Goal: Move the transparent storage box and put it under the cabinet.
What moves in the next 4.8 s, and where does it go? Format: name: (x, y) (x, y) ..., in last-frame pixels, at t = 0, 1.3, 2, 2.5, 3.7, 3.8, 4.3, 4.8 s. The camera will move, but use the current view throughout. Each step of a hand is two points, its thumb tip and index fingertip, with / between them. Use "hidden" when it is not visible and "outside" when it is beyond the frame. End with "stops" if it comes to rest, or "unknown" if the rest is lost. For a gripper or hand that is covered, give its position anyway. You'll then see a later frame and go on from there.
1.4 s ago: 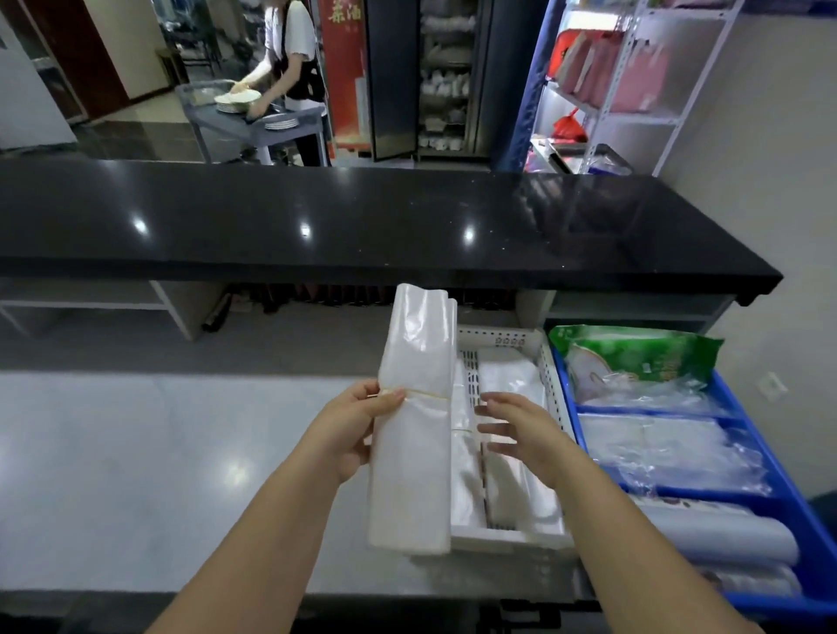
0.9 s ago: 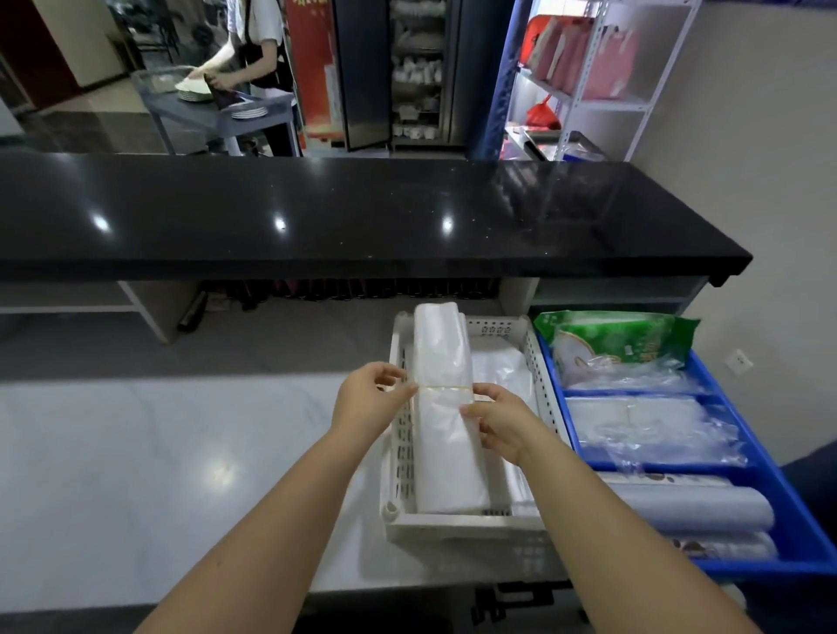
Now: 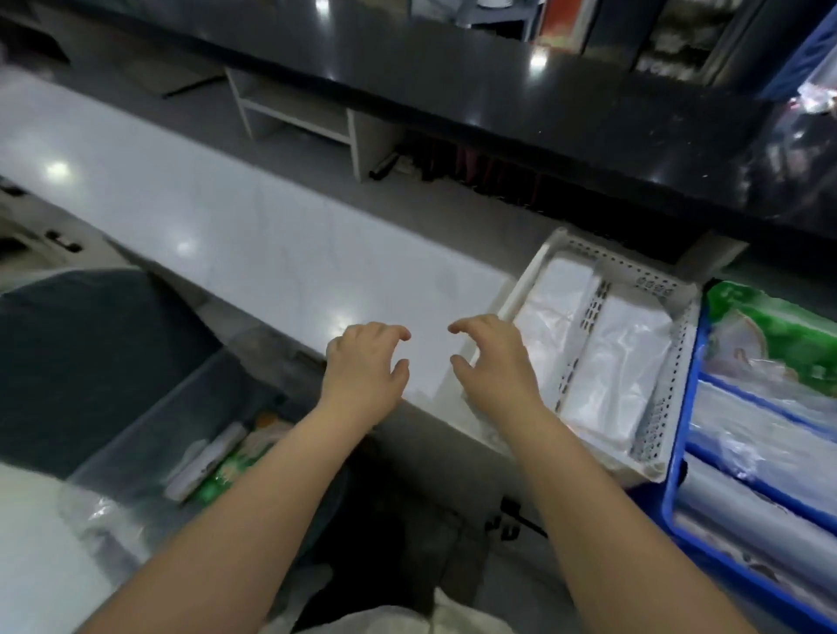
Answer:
transparent storage box: (203, 451) (203, 451) (195, 447) (217, 454) hidden hidden hidden outside
left hand: (405, 354)/(408, 331) (130, 579)/(158, 543) (90, 479)/(128, 443) (111, 469)/(156, 420) outside outside outside outside
right hand: (455, 355)/(448, 329) (173, 600)/(188, 562) (167, 571)/(226, 546) (203, 589)/(249, 559) unknown

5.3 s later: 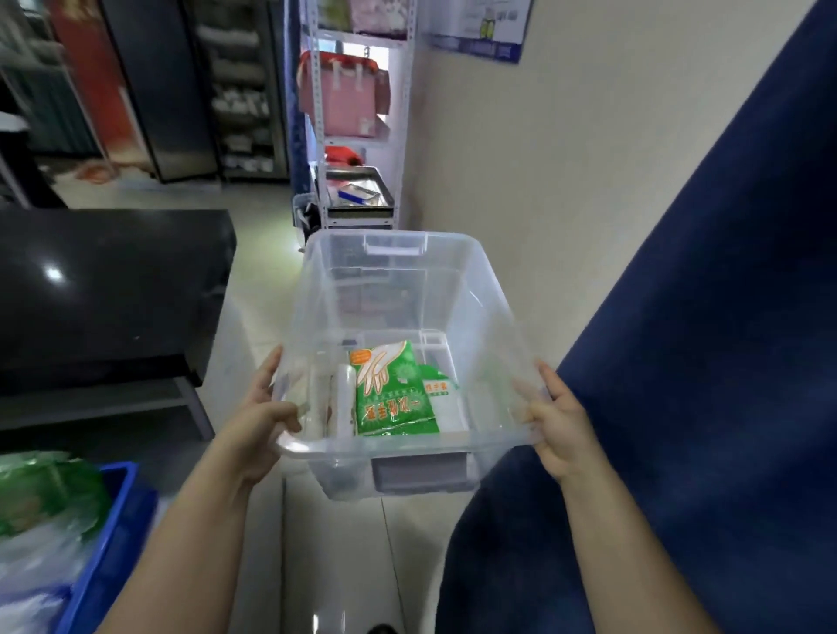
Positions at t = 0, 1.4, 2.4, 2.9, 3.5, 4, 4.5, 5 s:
transparent storage box: (402, 362) (265, 156) (200, 95) (210, 111) (238, 138) (244, 145) (269, 164) (291, 182)
left hand: (296, 429)/(295, 347) (227, 182)/(213, 161) (164, 104)/(159, 88) (174, 109)/(186, 102) (207, 134)/(223, 131) (226, 139)/(244, 141) (249, 156)/(267, 158) (274, 172)/(289, 170)
right hand: (520, 412)/(520, 366) (314, 167)/(310, 153) (240, 102)/(237, 102) (235, 130)/(247, 126) (242, 150)/(255, 150) (234, 149)/(243, 151) (251, 172)/(262, 170) (275, 189)/(291, 194)

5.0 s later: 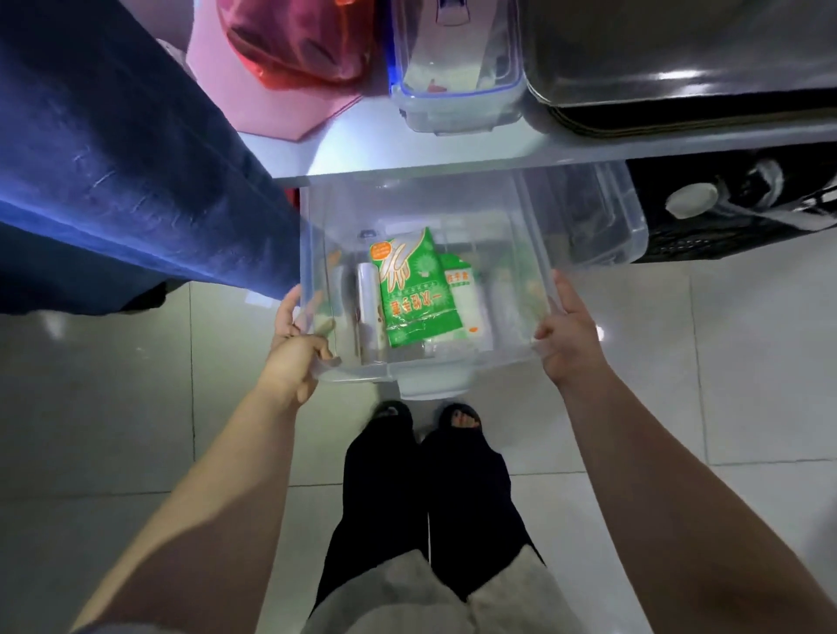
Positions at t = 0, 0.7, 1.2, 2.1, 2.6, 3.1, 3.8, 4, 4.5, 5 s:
transparent storage box: (421, 277) (414, 251) (409, 240) (417, 239) stops
transparent box lid: (592, 216) (592, 216) (592, 216) (603, 218) (495, 236) (519, 247) (493, 246) (454, 242) (412, 243) (414, 237)
left hand: (322, 360)/(307, 291) (314, 278)/(324, 272) (308, 265)/(333, 271) (653, 229)/(614, 216) unknown
right hand: (536, 338)/(547, 276) (493, 303)/(506, 281) (502, 282)/(504, 282) (608, 284)/(594, 282) (574, 287)/(569, 275) (583, 311)/(587, 290) (574, 301)/(597, 268) (552, 278)/(580, 247) (504, 270)/(522, 243) (507, 273)/(503, 277)

